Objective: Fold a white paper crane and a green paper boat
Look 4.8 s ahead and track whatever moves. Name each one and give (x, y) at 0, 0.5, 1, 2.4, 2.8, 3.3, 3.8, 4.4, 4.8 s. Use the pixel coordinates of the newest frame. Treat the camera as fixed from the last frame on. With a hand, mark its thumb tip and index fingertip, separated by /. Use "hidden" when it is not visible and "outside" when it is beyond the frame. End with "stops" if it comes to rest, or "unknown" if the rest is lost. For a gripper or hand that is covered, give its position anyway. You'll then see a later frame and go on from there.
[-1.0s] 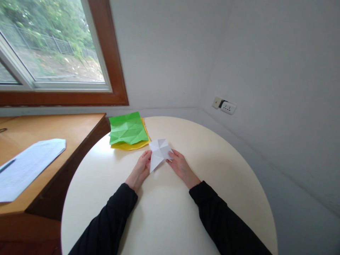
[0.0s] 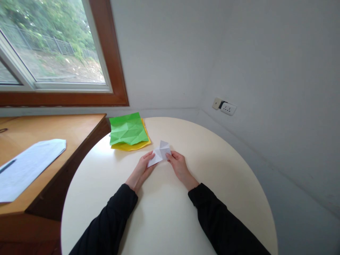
left hand: (157, 154)/(158, 152) (157, 154)/(158, 153) (155, 154)/(154, 152) (157, 155)/(157, 154) (155, 154)/(154, 153) (156, 154)/(156, 154) (155, 154)/(153, 155) stops
right hand: (166, 154)/(165, 153) (163, 155)/(163, 155) (166, 155)/(167, 156) (167, 157)/(163, 156) (165, 158)/(162, 155) (166, 157)/(161, 155) (162, 160)/(159, 156) (162, 159)/(159, 157) (164, 157)/(167, 154)

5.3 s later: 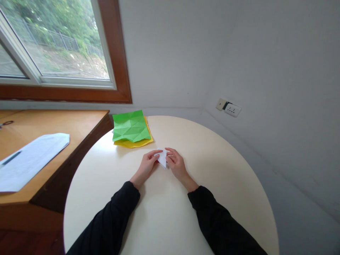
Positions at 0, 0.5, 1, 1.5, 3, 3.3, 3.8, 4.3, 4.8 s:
left hand: (161, 155)/(163, 151) (160, 154)/(163, 153) (161, 156)/(163, 153) (162, 154)/(164, 157) (160, 156)/(162, 153) (159, 154)/(162, 151) (158, 157)/(162, 151) (161, 154)/(164, 154) (162, 153)/(160, 161)

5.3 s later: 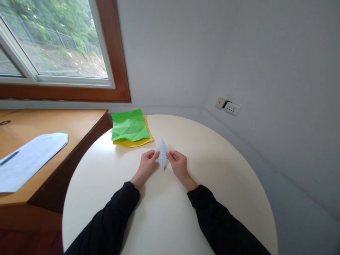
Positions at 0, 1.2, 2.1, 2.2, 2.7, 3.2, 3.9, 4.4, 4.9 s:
left hand: (161, 151)/(160, 158) (162, 154)/(162, 155) (163, 155)/(162, 154) (163, 155)/(162, 155) (165, 157)/(163, 155) (163, 155)/(162, 154) (161, 152)/(162, 155) (161, 152)/(165, 156) (159, 150)/(163, 155)

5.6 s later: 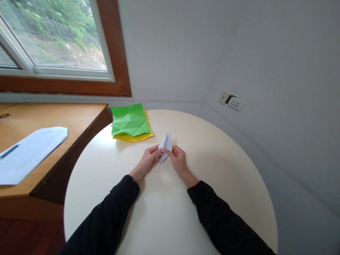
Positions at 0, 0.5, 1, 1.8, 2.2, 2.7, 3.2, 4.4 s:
left hand: (164, 149)/(167, 147) (163, 150)/(156, 146) (163, 150)/(161, 149) (163, 148)/(160, 151) (162, 148)/(162, 154) stops

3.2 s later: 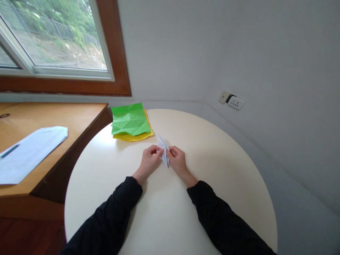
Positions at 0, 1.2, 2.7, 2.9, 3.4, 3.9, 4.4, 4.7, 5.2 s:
white origami paper: (164, 150) (165, 150) (162, 141) (163, 141) (162, 139) (162, 137) (161, 138) (160, 138) (159, 138)

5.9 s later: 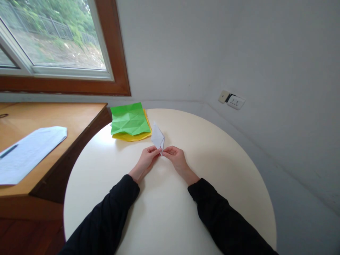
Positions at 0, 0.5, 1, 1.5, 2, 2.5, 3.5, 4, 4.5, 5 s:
white origami paper: (158, 137) (156, 137) (158, 138) (151, 140) (151, 139) (157, 138) (158, 138) (158, 138) (157, 138) (153, 138)

